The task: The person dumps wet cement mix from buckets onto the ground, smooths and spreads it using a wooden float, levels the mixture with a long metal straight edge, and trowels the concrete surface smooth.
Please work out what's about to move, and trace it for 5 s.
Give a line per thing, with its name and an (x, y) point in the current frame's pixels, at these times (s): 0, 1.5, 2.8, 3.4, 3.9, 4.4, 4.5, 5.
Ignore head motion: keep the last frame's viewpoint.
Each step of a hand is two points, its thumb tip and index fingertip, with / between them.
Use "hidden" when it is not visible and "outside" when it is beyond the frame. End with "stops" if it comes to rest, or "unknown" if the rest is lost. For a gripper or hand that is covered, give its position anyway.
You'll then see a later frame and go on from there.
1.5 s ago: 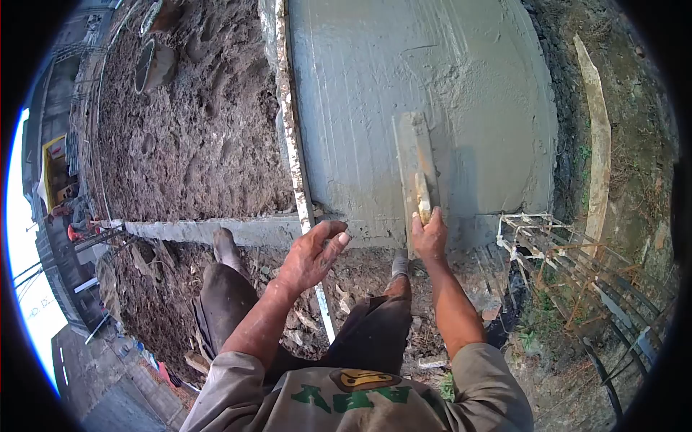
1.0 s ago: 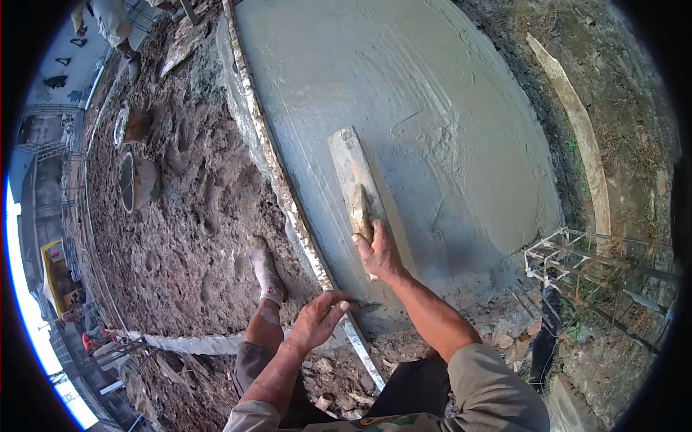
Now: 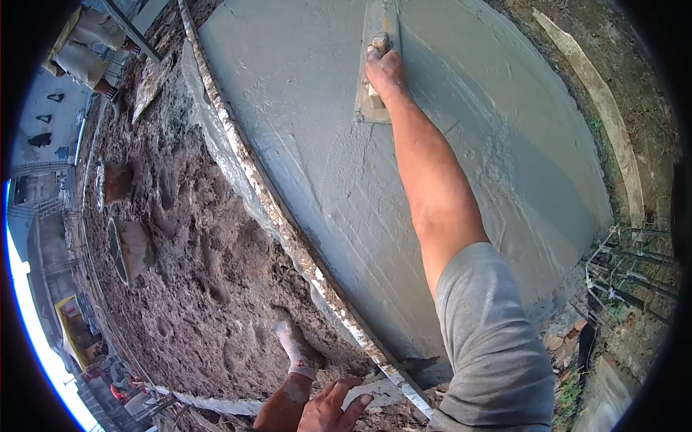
long wooden float: (379, 56) (437, 50) (528, 163) (576, 259) (558, 250) (584, 224) (579, 213) (474, 314)
left hand: (365, 398)/(357, 380) (358, 411)/(351, 388) (453, 411)/(444, 397) (460, 400)/(449, 390) (458, 404)/(450, 393) (460, 398)/(452, 388) (460, 398)/(452, 389) (462, 392)/(454, 384)
right hand: (368, 48)/(385, 57) (428, 38)/(444, 51) (517, 175)/(523, 178) (572, 276)/(566, 274) (548, 273)/(550, 268) (580, 241)/(580, 241) (578, 229)/(578, 229) (499, 347)/(506, 328)

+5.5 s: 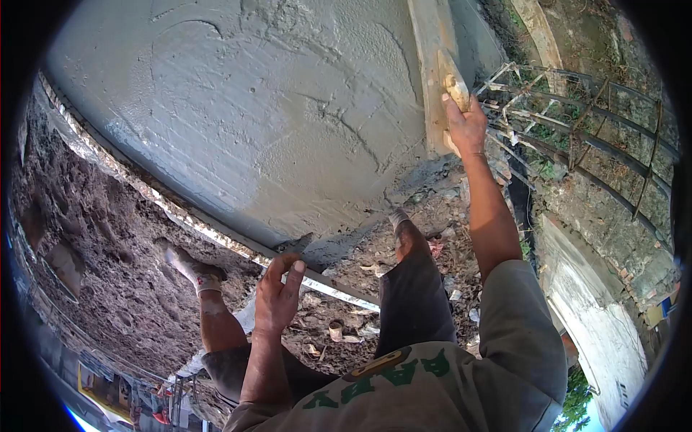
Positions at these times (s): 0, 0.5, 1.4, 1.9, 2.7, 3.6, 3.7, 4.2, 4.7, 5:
long wooden float: (441, 70) (328, 199) (420, 29) (263, 130) outside outside (411, 0) outside (431, 57) (446, 92)
left hand: (300, 265)/(295, 260) (306, 259)/(300, 255) (281, 262)/(276, 255) (271, 264)/(266, 254) (281, 314)/(269, 298) (264, 281)/(259, 273) (266, 283)/(262, 274) (285, 277)/(281, 269) (294, 269)/(289, 262) (291, 272)/(288, 263)
right hand: (444, 94)/(451, 93) (360, 229)/(365, 210) (426, 46)/(433, 51) (308, 157)/(327, 127) outside outside (416, 5)/(434, 14) outside (423, 63)/(429, 73) (443, 98)/(440, 104)

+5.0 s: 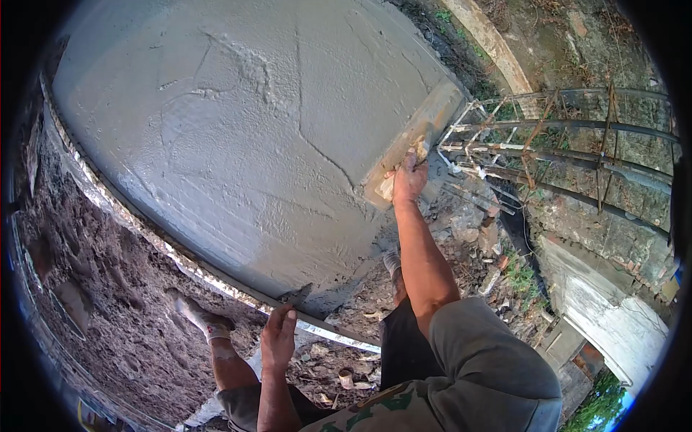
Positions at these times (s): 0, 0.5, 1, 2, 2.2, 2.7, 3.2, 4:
long wooden float: (415, 143) (404, 197) (394, 99) (385, 187) (379, 243) (366, 216) (415, 210) (504, 246)
left hand: (292, 314)/(289, 308) (290, 315)/(287, 311) (298, 309)/(294, 306) (343, 287)/(341, 284) (339, 288)/(338, 285) (319, 285)/(323, 281) (318, 323)/(313, 308) outside
right hand: (412, 149)/(412, 154) (402, 224)/(407, 219) (402, 117)/(414, 107) (408, 221)/(414, 209) (413, 265)/(417, 248) (411, 264)/(415, 241) (435, 265)/(443, 235) (511, 268)/(515, 254)

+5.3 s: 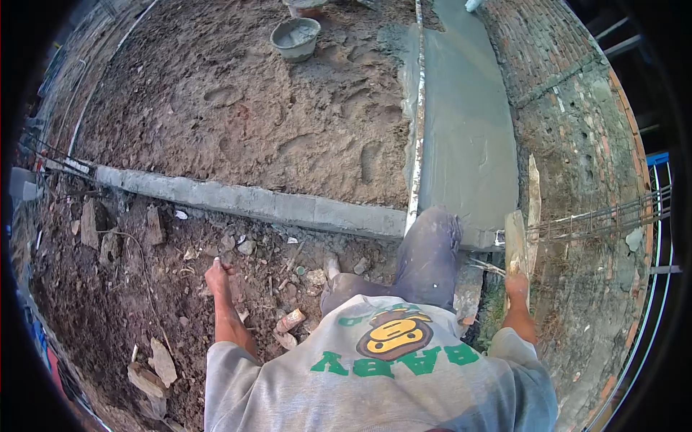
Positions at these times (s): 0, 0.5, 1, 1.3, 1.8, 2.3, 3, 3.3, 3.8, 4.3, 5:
long wooden float: (516, 255) (462, 240) (447, 218) (424, 178) (371, 126) (355, 175) (393, 230) (417, 233) (418, 185) (382, 181) (391, 191)
grey-green bucket of cement mix: (296, 39) (296, 39) (296, 39) (296, 39) (296, 39) (299, 38) (332, 81) (364, 133) (367, 167) (368, 169) (381, 167)
left hand: (218, 256)/(227, 265) (275, 307)/(279, 311) (251, 174)/(249, 174) (314, 99)/(312, 99) (282, 49)/(281, 58) (287, 6)/(291, 11) (338, 22)/(332, 30) (361, 94)/(355, 102) (352, 130)/(344, 136) (347, 136)/(343, 149) (360, 136)/(354, 140)
right hand: (508, 278)/(513, 279) (460, 261)/(467, 258) (447, 236)/(454, 235) (426, 194)/(435, 187) (370, 139)/(378, 138) (349, 186)/(360, 188) (381, 243)/(393, 250) (408, 247)/(416, 254) (410, 192)/(423, 193) (382, 189)/(383, 191) (395, 212)/(395, 210)

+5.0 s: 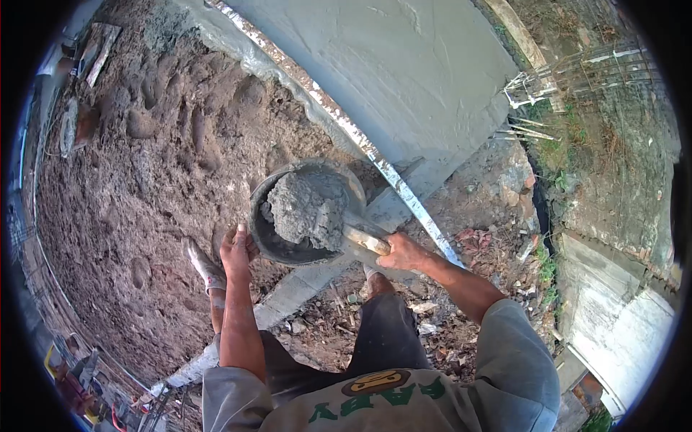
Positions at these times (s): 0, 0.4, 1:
long wooden float: (351, 229) (431, 157) (482, 111)
grey-green bucket of cement mix: (307, 213) (312, 210) (324, 212)
left hand: (242, 225)/(244, 227) (241, 224)/(245, 226) (253, 228)/(226, 222)
right hand: (381, 260)/(379, 247) (436, 179)/(435, 176) (468, 121)/(478, 123)

